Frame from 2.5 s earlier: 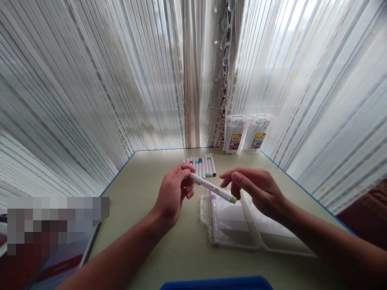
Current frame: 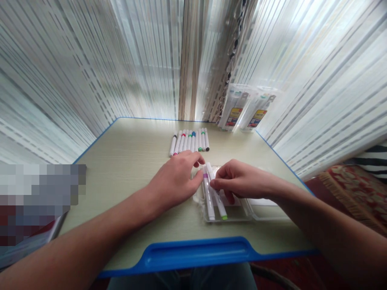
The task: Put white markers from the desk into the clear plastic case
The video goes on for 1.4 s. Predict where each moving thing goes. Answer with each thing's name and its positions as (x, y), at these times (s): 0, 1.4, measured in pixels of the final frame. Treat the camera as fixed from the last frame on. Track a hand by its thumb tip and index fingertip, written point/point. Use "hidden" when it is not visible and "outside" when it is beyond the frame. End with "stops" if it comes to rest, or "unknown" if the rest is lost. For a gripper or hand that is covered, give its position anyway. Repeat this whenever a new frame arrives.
left hand: (205, 172)/(208, 169) (203, 174)/(209, 160)
right hand: (211, 189)/(223, 198) (212, 187)/(209, 166)

